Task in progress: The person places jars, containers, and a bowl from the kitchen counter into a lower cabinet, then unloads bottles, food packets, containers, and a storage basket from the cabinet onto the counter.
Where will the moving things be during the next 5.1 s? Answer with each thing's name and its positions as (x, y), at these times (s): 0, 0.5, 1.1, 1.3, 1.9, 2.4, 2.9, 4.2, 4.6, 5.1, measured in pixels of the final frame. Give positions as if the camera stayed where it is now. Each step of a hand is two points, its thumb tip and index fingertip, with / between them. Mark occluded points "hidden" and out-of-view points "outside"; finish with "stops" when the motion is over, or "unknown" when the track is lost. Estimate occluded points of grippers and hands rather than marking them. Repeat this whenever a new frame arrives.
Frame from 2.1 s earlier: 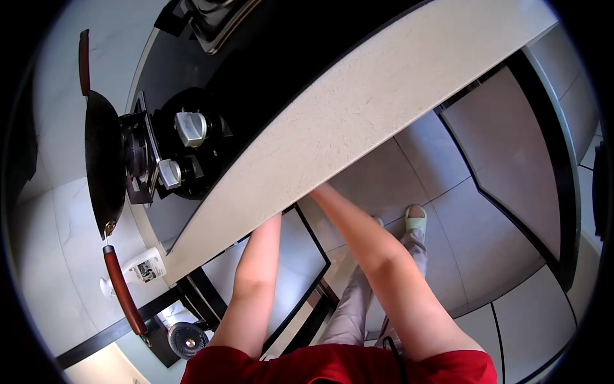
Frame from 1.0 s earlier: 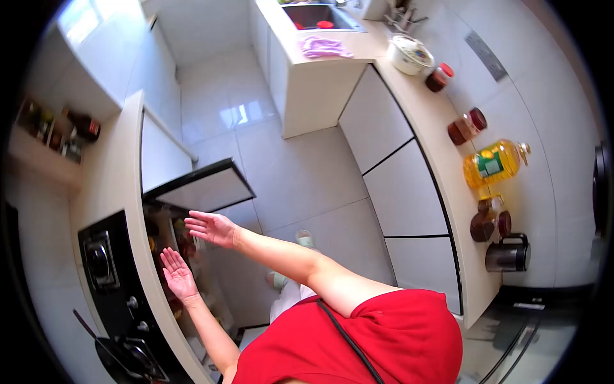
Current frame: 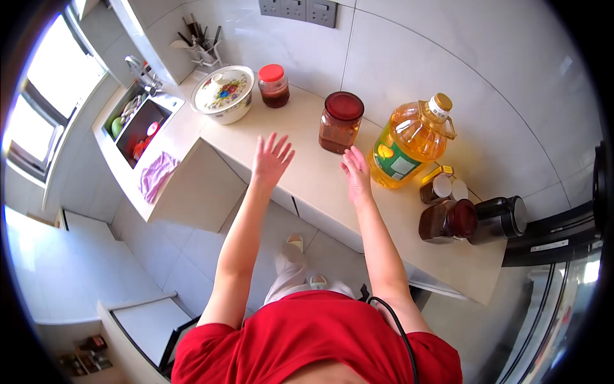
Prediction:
amber jar with dark red lid: (341, 122) (341, 116) (328, 127) (302, 156) (255, 372) outside outside hidden hidden hidden
left hand: (260, 138)/(276, 133) (323, 98)/(326, 110) (300, 112)/(315, 118) (271, 150)/(290, 144) (248, 382)/(245, 365) outside outside outside outside outside
right hand: (346, 156)/(351, 147) (333, 134)/(356, 115) (320, 155)/(328, 136) (309, 187)/(309, 167) (280, 365)/(262, 360) outside outside outside outside outside

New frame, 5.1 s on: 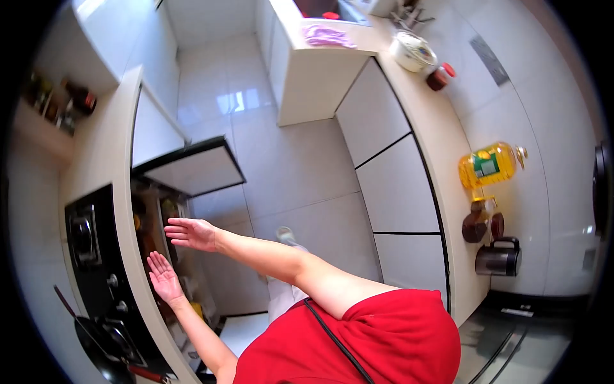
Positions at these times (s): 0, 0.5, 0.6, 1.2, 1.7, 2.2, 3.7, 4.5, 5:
round jar with bright red lid: (440, 77) (440, 77) (440, 77) (440, 77) (440, 77) (440, 77) (392, 104) (202, 202) (169, 221)
left hand: (150, 272)/(149, 257) (266, 104)/(276, 93) (317, 77)/(326, 70) (450, 70)/(455, 77) (445, 74)/(448, 81) (429, 62)/(421, 64) (376, 99)/(368, 102) (189, 232)/(190, 227) (164, 253)/(166, 246)
right hand: (180, 219)/(169, 221) (366, 92)/(355, 83) (403, 87)/(395, 79) (477, 117)/(473, 110) (469, 108)/(464, 103) (441, 75)/(452, 78) (406, 120)/(394, 97) (230, 210)/(201, 189) (191, 225)/(160, 198)

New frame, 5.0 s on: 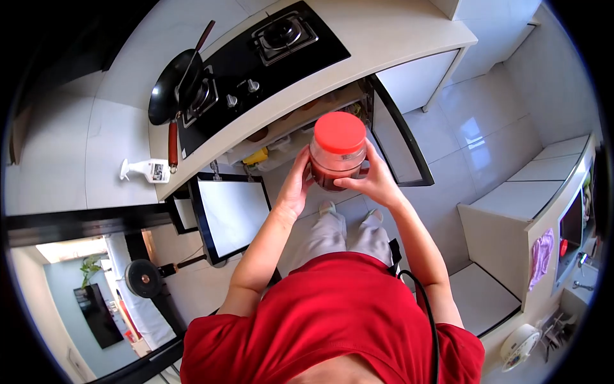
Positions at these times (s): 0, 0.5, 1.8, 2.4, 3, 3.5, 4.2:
round jar with bright red lid: (338, 152) (312, 137) (319, 87) (329, 83) stops
left hand: (305, 153)/(313, 146) (301, 125)/(311, 127) (319, 78)/(328, 80) (319, 74)/(326, 76) (310, 92)/(321, 89) (383, 102)/(398, 105) (447, 357)/(448, 360)
right hand: (339, 182)/(357, 135) (313, 153)/(337, 122) (328, 94)/(343, 80) (331, 90)/(347, 77) (363, 95)/(355, 89) (440, 183)/(443, 168) outside

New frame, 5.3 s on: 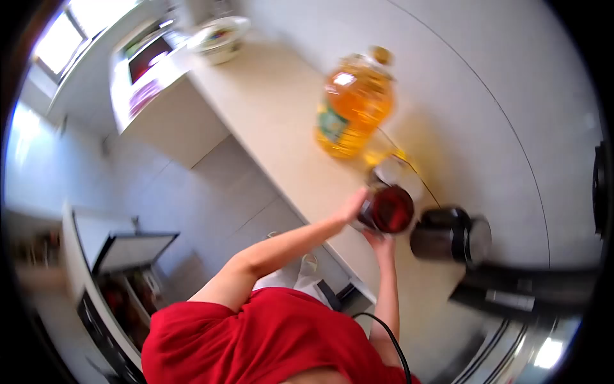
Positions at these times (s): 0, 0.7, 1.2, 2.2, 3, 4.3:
dark square jar with maroon lid: (386, 209) (202, 289) (143, 324) (141, 311) hidden (141, 308)
left hand: (365, 191)/(370, 194) (183, 299)/(185, 284) (144, 337)/(143, 327) (137, 320)/(138, 315) (135, 323)/(135, 318) (142, 312)/(141, 320)
right hand: (368, 230)/(375, 216) (223, 306)/(213, 290) (154, 329)/(132, 312) (140, 308)/(127, 300) (137, 310)/(128, 306) (133, 296)/(123, 287)

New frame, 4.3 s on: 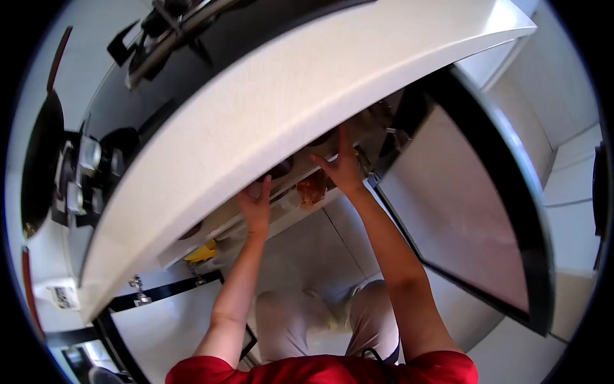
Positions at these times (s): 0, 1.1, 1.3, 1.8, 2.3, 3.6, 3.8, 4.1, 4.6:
round jar with bright red lid: (321, 138) (321, 138) (321, 138) (321, 138) (321, 138) (307, 106) (306, 92) (298, 81) (293, 79)
dark square jar with maroon lid: (278, 170) (256, 147) (257, 144) (259, 146) (270, 157) (260, 145) stops
left hand: (270, 180)/(243, 169) (282, 173)/(254, 165) stops
right hand: (316, 156)/(341, 124) (325, 96)/(331, 77) (316, 84)/(322, 67) (288, 69)/(295, 53) unknown

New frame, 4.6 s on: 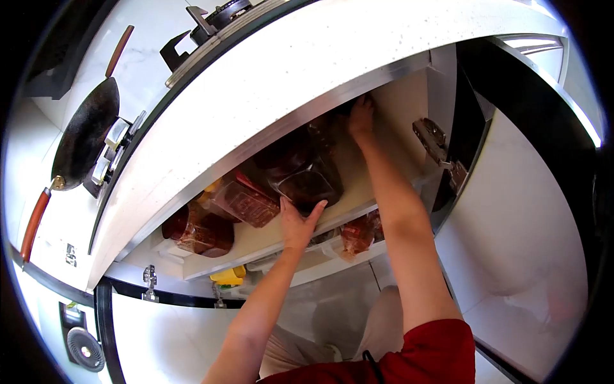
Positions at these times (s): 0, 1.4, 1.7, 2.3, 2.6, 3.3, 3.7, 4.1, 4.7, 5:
dark square jar with maroon lid: (301, 173) (301, 177) (301, 171) (301, 160) (303, 145) (316, 133) (320, 140) stops
clear square container of red spice: (248, 201) (248, 201) (248, 201) (248, 201) (248, 201) (248, 201) (248, 201) (249, 195) (250, 173) (246, 171)
left hand: (324, 203)/(295, 191) (325, 204)/(295, 190) (324, 202)/(296, 190) (319, 178)/(287, 171) (317, 159)/(285, 152) (332, 139)/(294, 132) (283, 216)/(229, 218) (272, 197)/(229, 206) (263, 162)/(228, 169) (257, 157)/(225, 163)
right hand: (340, 115)/(366, 92) (314, 119)/(315, 115) (344, 162)/(344, 154) (345, 172)/(349, 161) (347, 170)/(349, 158) (344, 174)/(345, 162) (348, 171)/(349, 158) (349, 175)/(350, 162) (349, 174)/(351, 161) (344, 175)/(345, 162)

